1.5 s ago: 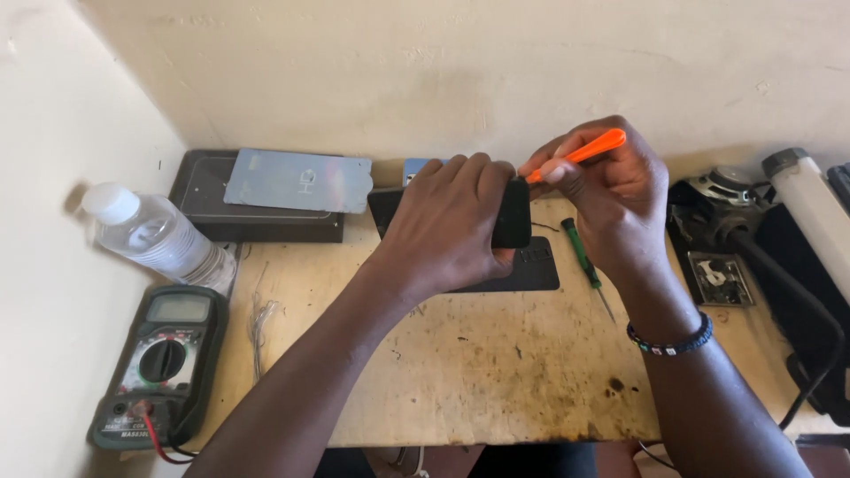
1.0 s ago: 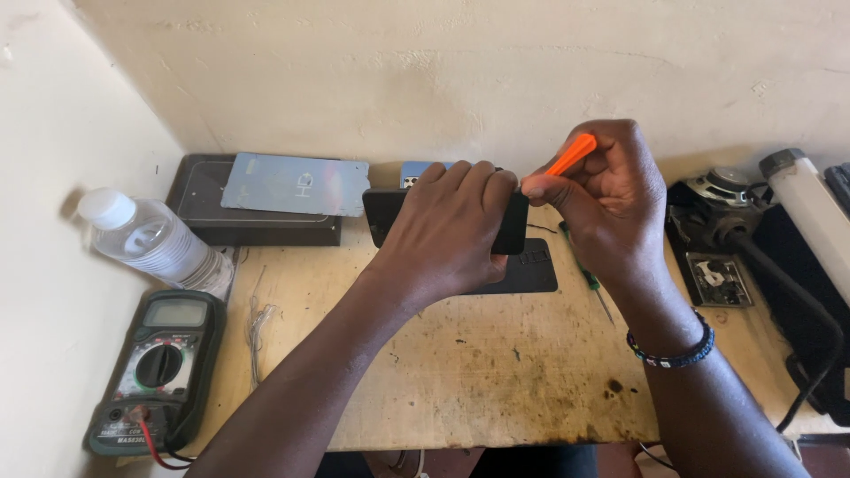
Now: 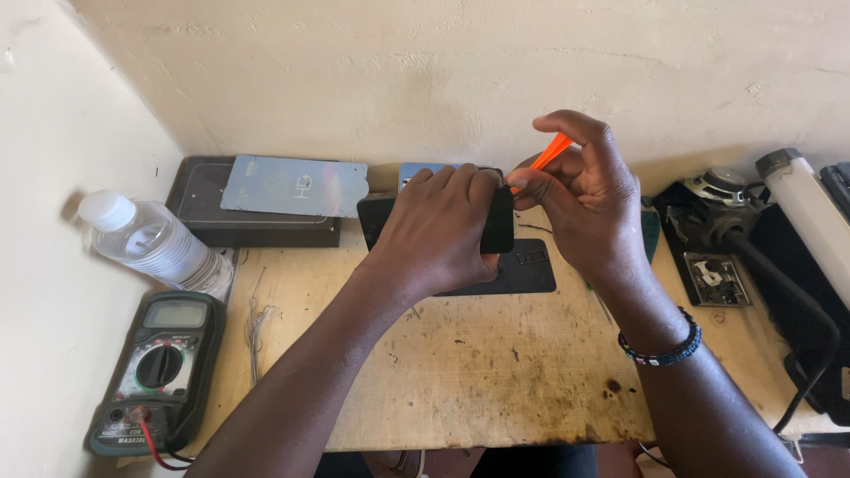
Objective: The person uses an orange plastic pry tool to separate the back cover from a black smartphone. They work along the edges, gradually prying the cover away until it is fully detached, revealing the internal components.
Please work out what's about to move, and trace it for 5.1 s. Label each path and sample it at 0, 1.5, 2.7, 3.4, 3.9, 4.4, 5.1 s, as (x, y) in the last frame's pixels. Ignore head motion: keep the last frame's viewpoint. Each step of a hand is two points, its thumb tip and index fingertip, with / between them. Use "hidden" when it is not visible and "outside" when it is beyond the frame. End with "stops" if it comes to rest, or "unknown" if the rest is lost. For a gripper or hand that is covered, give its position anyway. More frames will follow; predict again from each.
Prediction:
orange plastic pry tool: (545, 158) (537, 166) (538, 174) (558, 155) (545, 162) (534, 172) (561, 162)
left hand: (490, 255)/(489, 196) (503, 266)/(489, 208) (503, 258)/(489, 198) (511, 260)/(496, 182) (498, 257)/(494, 185) (493, 264)/(485, 199) (493, 256)/(496, 184)
right hand: (512, 175)/(539, 128) (520, 176)/(537, 152) (529, 181)/(541, 163) (544, 159)/(571, 140) (527, 171)/(544, 135) (517, 181)/(522, 159) (543, 170)/(566, 145)

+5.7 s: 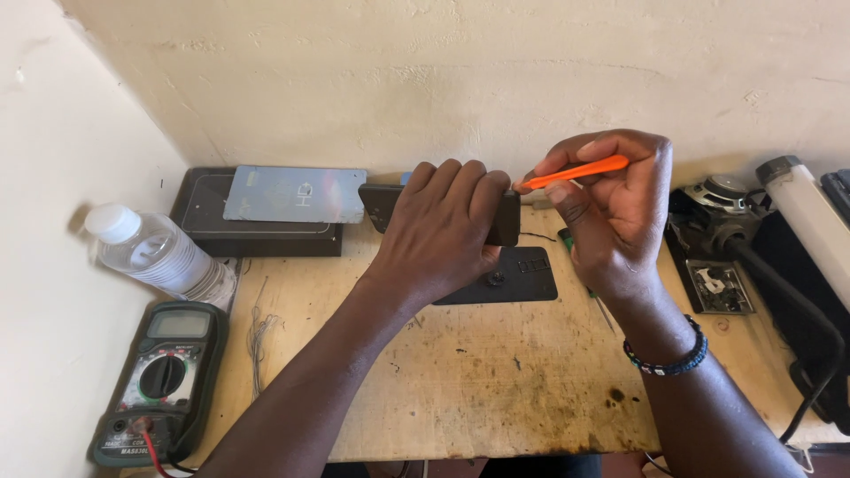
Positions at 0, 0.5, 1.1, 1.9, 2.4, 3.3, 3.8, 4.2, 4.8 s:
black smartphone: (441, 215) (434, 216) (429, 222) (433, 225) (435, 225) (438, 217) (441, 215) (444, 216) (464, 215)
orange plastic pry tool: (574, 173) (551, 183) (527, 190) (525, 193) (528, 194) (583, 174) (587, 224) (588, 252) hidden
left hand: (489, 245)/(497, 191) (483, 246)/(492, 188) (462, 254)/(482, 201) (475, 256)/(483, 205) (475, 255)/(488, 201) (488, 257)/(489, 162) (499, 245)/(492, 159) (497, 250)/(497, 161) (518, 271)/(501, 138)
right hand: (550, 182)/(588, 155) (532, 188)/(550, 167) (515, 195)/(523, 178) (509, 198)/(518, 182) (513, 200)/(521, 187) (556, 182)/(567, 162) (556, 222)/(549, 227) (579, 209)/(571, 217) (507, 220)/(502, 214)

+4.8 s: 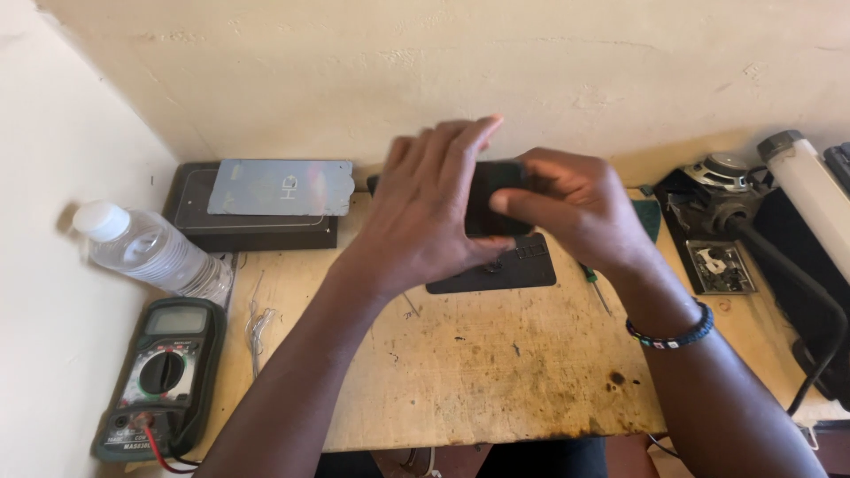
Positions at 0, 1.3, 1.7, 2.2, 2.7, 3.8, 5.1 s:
black smartphone: (458, 200) (422, 162) (408, 157) (402, 153) (418, 158) (444, 178) (476, 190)
left hand: (515, 256)/(493, 120) (434, 119)/(403, 123) (442, 123)/(390, 118) (457, 130)/(384, 115) (483, 151)/(407, 124) (439, 151)/(427, 136) (524, 203)/(459, 137)
right hand: (501, 204)/(497, 199) (504, 197)/(475, 169) (497, 211)/(474, 186) (487, 214)/(469, 197) (483, 211)/(470, 201) (486, 206)/(472, 168) (519, 173)/(504, 126)

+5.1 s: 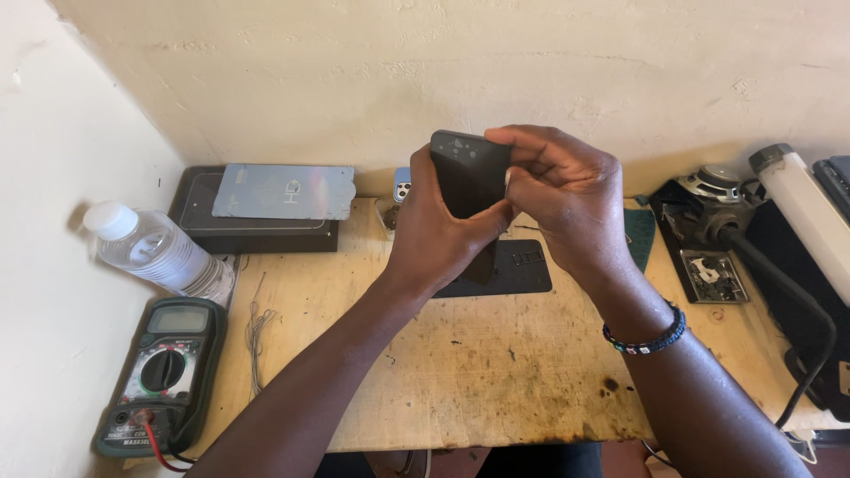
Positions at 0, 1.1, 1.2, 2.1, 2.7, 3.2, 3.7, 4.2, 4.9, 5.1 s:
black smartphone: (470, 197) (471, 197) (472, 198) (473, 199) (438, 191) (435, 177) (444, 167) (456, 170) (465, 176) (473, 184)
left hand: (516, 210)/(455, 145) (518, 215)/(452, 150) (519, 213)/(451, 149) (516, 221)/(456, 144) (473, 173)/(431, 135) (438, 143)/(412, 132) (460, 163)/(427, 136) (486, 192)/(441, 144) (485, 197)/(450, 122) (479, 199)/(471, 139)
right hand: (513, 181)/(498, 136) (523, 176)/(510, 146) (525, 175)/(510, 147) (523, 181)/(513, 156) (532, 168)/(525, 156) (495, 257)/(481, 221) (516, 229)/(503, 205) (531, 237)/(523, 206) (518, 266)/(511, 230) (520, 280)/(514, 247)

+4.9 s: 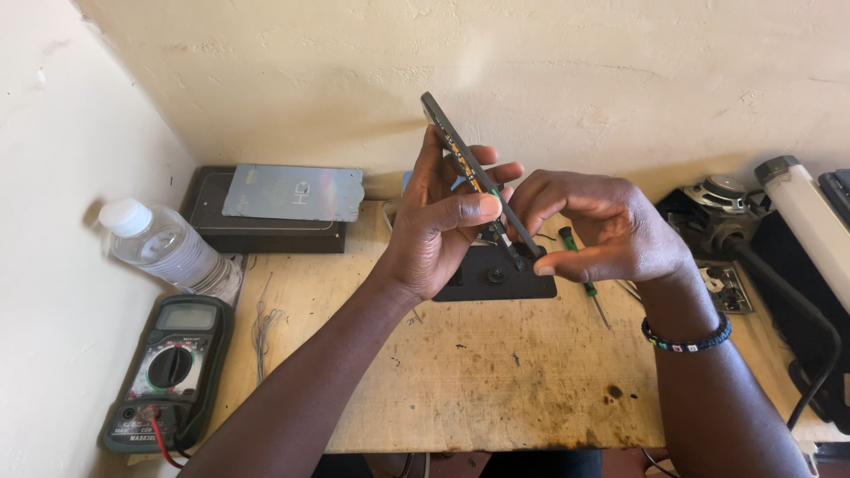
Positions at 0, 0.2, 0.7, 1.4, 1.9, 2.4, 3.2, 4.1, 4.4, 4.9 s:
black smartphone: (478, 182) (486, 190) (487, 206) (487, 212) (488, 211) (497, 200) (490, 183) stops
left hand: (497, 203)/(463, 128) (492, 205)/(485, 146) (477, 187)/(505, 166) (471, 196)/(509, 171) (477, 194)/(506, 158) (517, 233)/(487, 139) (511, 213)/(476, 117) (494, 216)/(488, 121) (489, 221)/(490, 125) (492, 217)/(480, 119)
right hand: (529, 272)/(523, 236) (531, 285)/(526, 252) (519, 308)/(518, 274) (498, 309)/(514, 282) (503, 288)/(498, 259) (544, 166)/(544, 154) (552, 182)/(538, 152) (549, 194)/(537, 181) (546, 194)/(536, 185) (549, 181)/(536, 172)

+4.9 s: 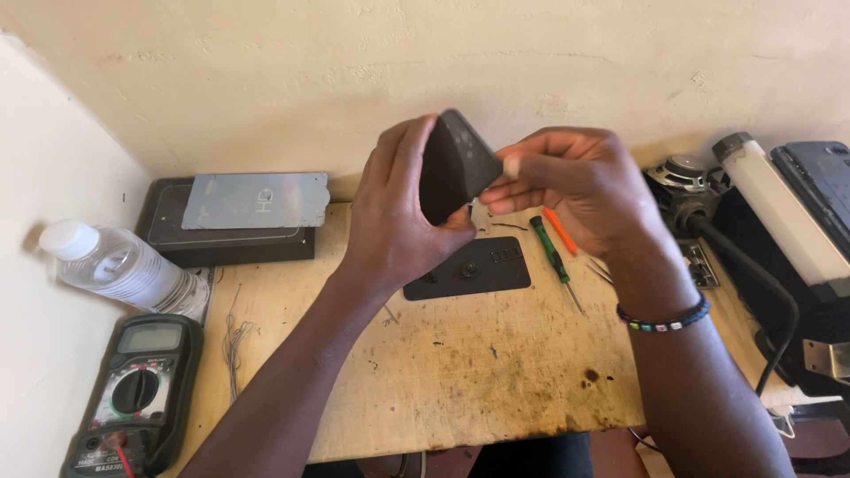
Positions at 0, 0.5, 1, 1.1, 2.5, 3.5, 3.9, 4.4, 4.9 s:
black smartphone: (452, 173) (438, 190) (435, 202) (437, 201) (450, 209) (443, 212) (444, 212) (447, 210) (448, 206)
orange plastic pry tool: (560, 231) (567, 236) (538, 174) (529, 159) (523, 143) (516, 152) (518, 152) (524, 148) (528, 149)
left hand: (457, 210)/(434, 111) (466, 205)/(414, 123) (467, 200)/(415, 130) (466, 204)/(412, 133) (480, 220)/(415, 143) (478, 215)/(405, 148) (476, 221)/(407, 144) (474, 225)/(409, 142) (475, 224)/(411, 137)
right hand: (508, 170)/(496, 162) (551, 212)/(552, 209) (534, 193)/(544, 178) (523, 170)/(519, 156) (500, 150)/(520, 139) (495, 154)/(508, 145) (490, 157)/(507, 148) stops

